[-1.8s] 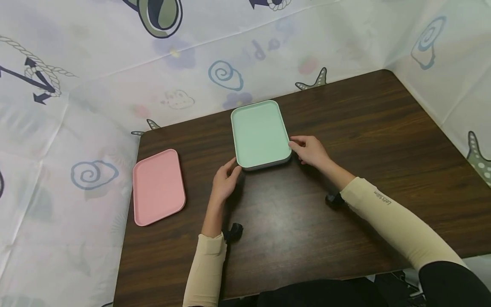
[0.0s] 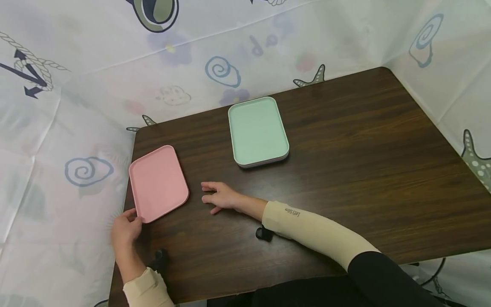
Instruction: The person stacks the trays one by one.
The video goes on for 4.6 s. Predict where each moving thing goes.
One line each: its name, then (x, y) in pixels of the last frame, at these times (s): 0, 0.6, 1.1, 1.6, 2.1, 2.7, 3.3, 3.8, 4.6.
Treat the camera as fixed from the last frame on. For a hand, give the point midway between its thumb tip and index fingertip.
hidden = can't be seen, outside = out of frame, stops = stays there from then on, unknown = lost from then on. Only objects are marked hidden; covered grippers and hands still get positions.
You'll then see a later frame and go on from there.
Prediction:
pink tray: (159, 183) (168, 185) (175, 191) (180, 186) (215, 177) (269, 188) (268, 184) (268, 173) (264, 160)
left hand: (132, 214) (148, 215) (159, 222) (165, 221) (192, 211) (235, 217) (238, 213) (236, 199) (233, 186)
right hand: (196, 192) (199, 187) (202, 186) (208, 190) (246, 191) (295, 215) (294, 207) (293, 195) (289, 181)

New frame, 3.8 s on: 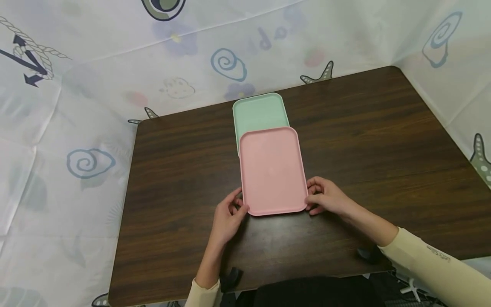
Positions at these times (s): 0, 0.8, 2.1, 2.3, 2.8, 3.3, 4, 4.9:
pink tray: (273, 171) (270, 158) (265, 139) (264, 136) (264, 131) (263, 129) stops
left hand: (239, 197) (237, 184) (234, 162) (234, 159) (234, 155) (233, 152) (233, 149) (233, 147)
right hand: (298, 195) (294, 181) (289, 156) (288, 153) (288, 148) (287, 144) (286, 140) (285, 139)

